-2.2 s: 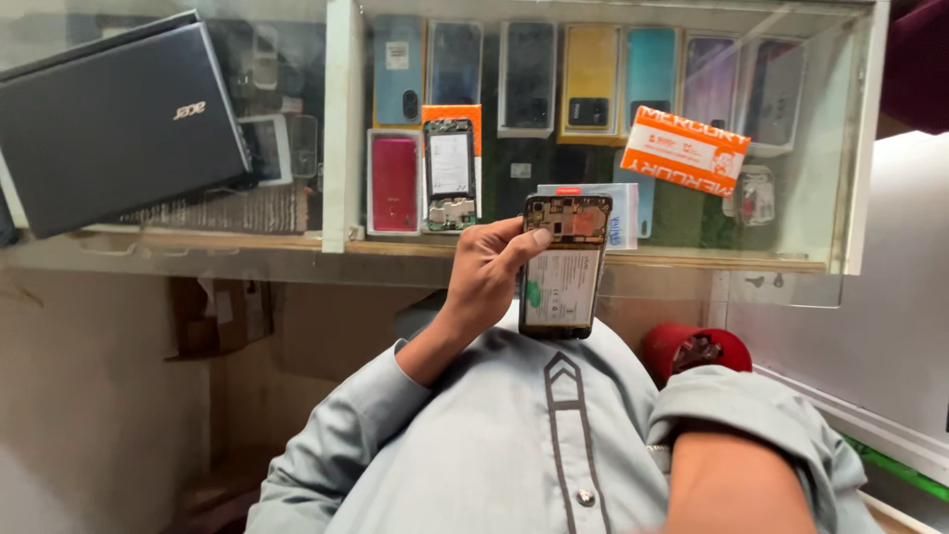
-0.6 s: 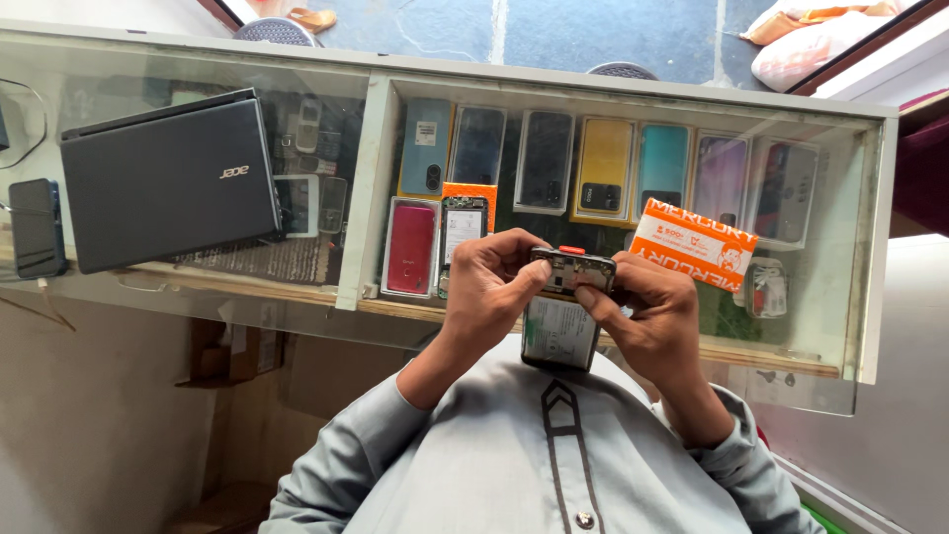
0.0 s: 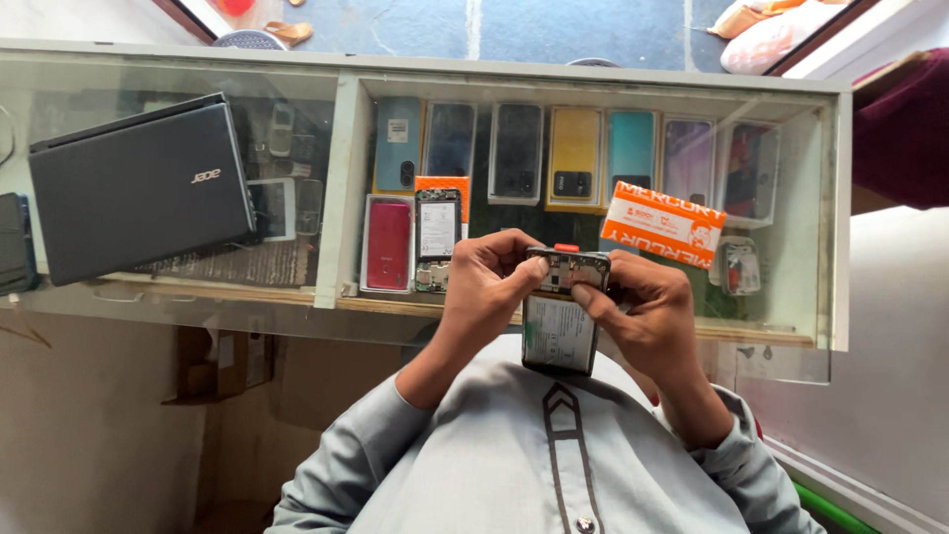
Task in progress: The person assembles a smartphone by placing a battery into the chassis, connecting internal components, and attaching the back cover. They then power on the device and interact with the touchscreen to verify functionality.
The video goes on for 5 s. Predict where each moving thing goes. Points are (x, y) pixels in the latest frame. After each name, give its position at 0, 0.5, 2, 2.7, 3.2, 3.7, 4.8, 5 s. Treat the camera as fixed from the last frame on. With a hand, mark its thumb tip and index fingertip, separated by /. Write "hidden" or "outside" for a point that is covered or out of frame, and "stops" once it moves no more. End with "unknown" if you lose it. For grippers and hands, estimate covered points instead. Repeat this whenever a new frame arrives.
smartphone with open back and Vivo screen: (564, 310) (574, 294) (504, 324) (520, 300) (499, 277) (491, 266) (521, 284) (522, 286)
left hand: (541, 261)/(549, 264) (547, 248)/(560, 241) (486, 294)/(496, 255) (533, 278)/(520, 235) (503, 270)/(474, 213) (493, 275)/(451, 184) (550, 301)/(503, 205) (552, 306)/(510, 209)
right hand: (579, 291)/(573, 280) (595, 272)/(588, 262) (525, 315)/(518, 318) (540, 316)/(537, 304) (534, 336)/(538, 302) (530, 337)/(537, 304) (552, 283)/(548, 287) (550, 287)/(553, 298)

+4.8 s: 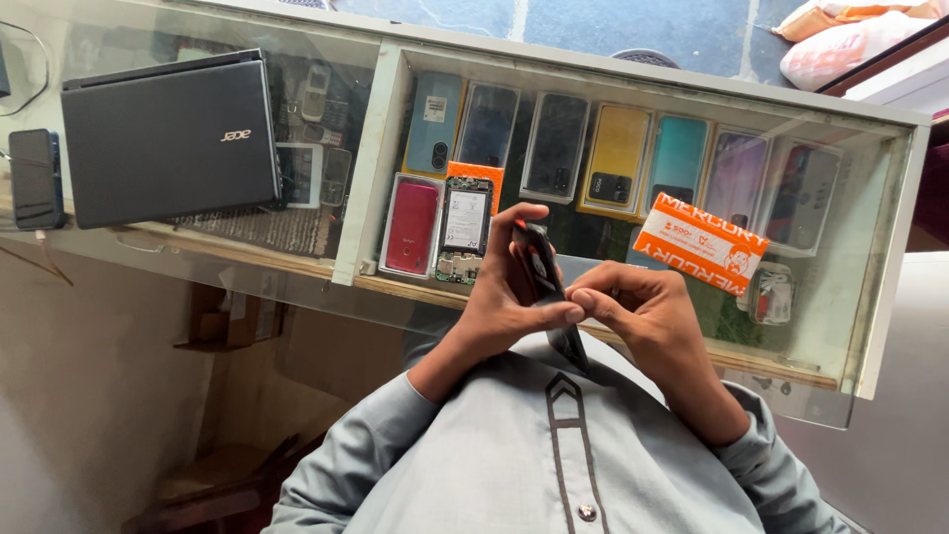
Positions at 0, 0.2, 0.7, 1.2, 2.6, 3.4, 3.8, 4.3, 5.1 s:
left hand: (579, 315)/(542, 209) (580, 322)/(548, 214) (586, 323)/(558, 214) (586, 322)/(558, 215) (592, 333)/(567, 227) (589, 337)/(567, 228) (589, 337)/(567, 230) (589, 329)/(568, 226) (587, 322)/(566, 221)
right hand: (582, 295)/(576, 297) (580, 299)/(580, 310) (585, 303)/(588, 313) (584, 304)/(587, 312) (597, 319)/(596, 319) (593, 320)/(594, 322) (592, 321)/(593, 323) (590, 313)/(592, 316) (586, 306)/(590, 309)

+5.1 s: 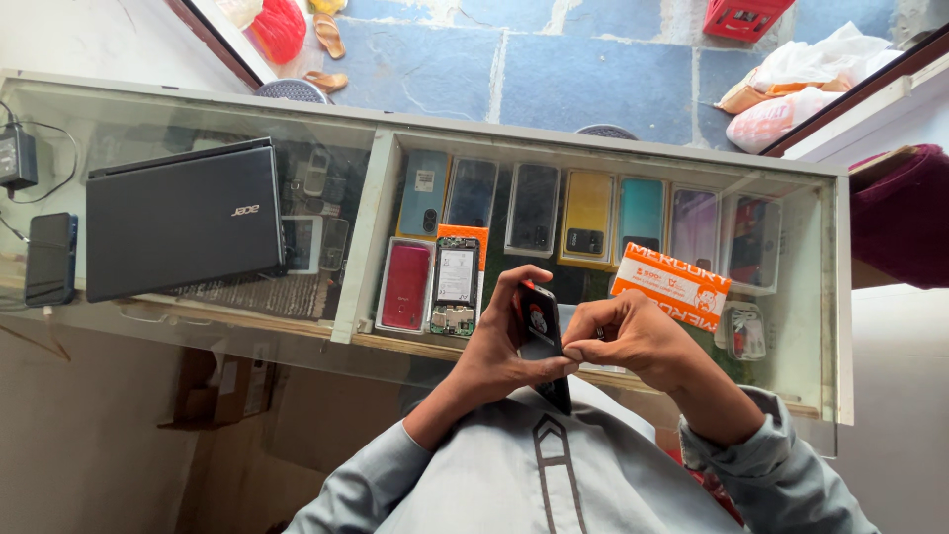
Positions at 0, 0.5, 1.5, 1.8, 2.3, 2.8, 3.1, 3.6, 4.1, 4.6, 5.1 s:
smartphone with open back and Vivo screen: (543, 346) (541, 345) (533, 340) (525, 342) (521, 343) (524, 332) (528, 323) (558, 304) (545, 315) (556, 292) (570, 306)
left hand: (574, 367)/(546, 275) (571, 364)/(545, 274) (562, 359)/(536, 270) (555, 360)/(527, 272) (549, 360)/(522, 271) (554, 341)/(518, 257) (558, 326)/(511, 245) (551, 326)/(546, 296) (532, 322)/(543, 314) (557, 326)/(552, 293) (559, 340)/(557, 310)
right hand: (573, 354)/(577, 357) (569, 351)/(572, 354) (560, 345)/(562, 349) (553, 346)/(557, 349) (553, 344)/(556, 348) (565, 324)/(553, 326) (549, 347)/(543, 324) (577, 318)/(568, 304) (567, 320)/(566, 284) (576, 314)/(584, 276) (589, 328)/(586, 319)

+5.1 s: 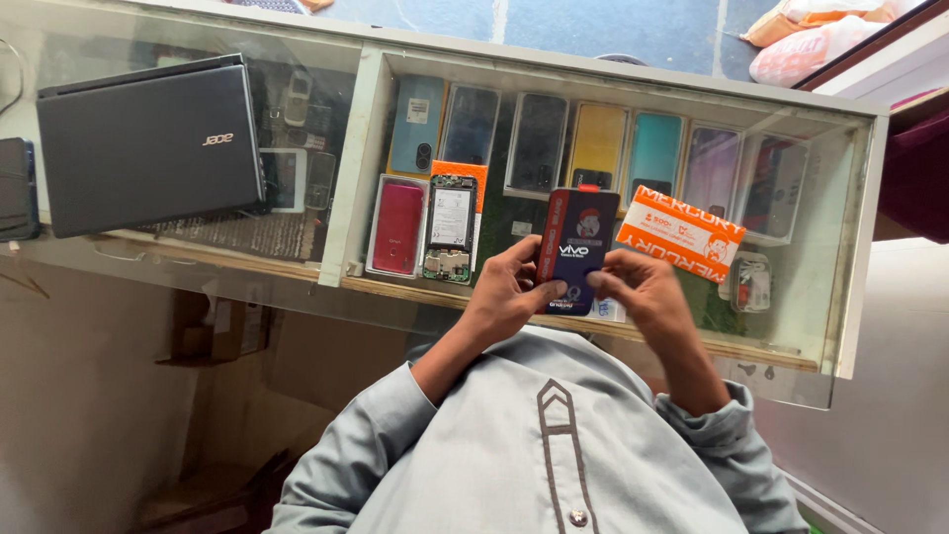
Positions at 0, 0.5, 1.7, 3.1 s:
smartphone with open back and Vivo screen: (577, 252) (532, 255) (545, 255) (546, 265)
orange and white Mercury box: (681, 233) (672, 227) (563, 257) (547, 266)
clear plastic pouch with blue writing: (580, 288) (580, 288) (653, 247) (629, 260)
left hand: (564, 287)/(562, 255) (531, 288)/(527, 256) (544, 281)/(541, 251) (538, 317)/(517, 229)
right hand: (595, 275)/(592, 265) (661, 243)/(694, 183) (569, 258)/(592, 229) (633, 273)/(620, 258)

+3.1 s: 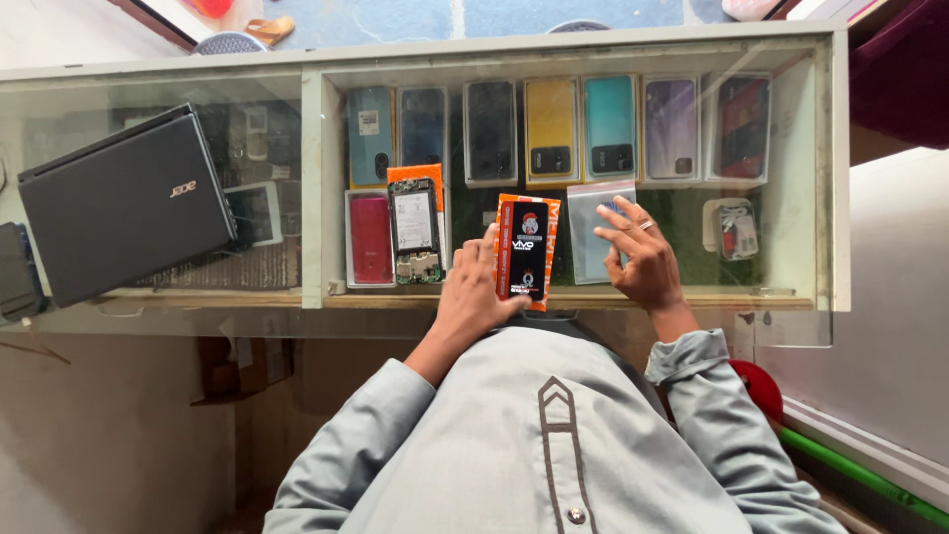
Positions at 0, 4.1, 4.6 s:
smartphone with open back and Vivo screen: (525, 251) (532, 226) (532, 226)
left hand: (526, 303)/(489, 220) outside (549, 275)/(516, 206)
right hand: (614, 243)/(598, 231) (544, 275)/(554, 225) (535, 276)/(549, 226)

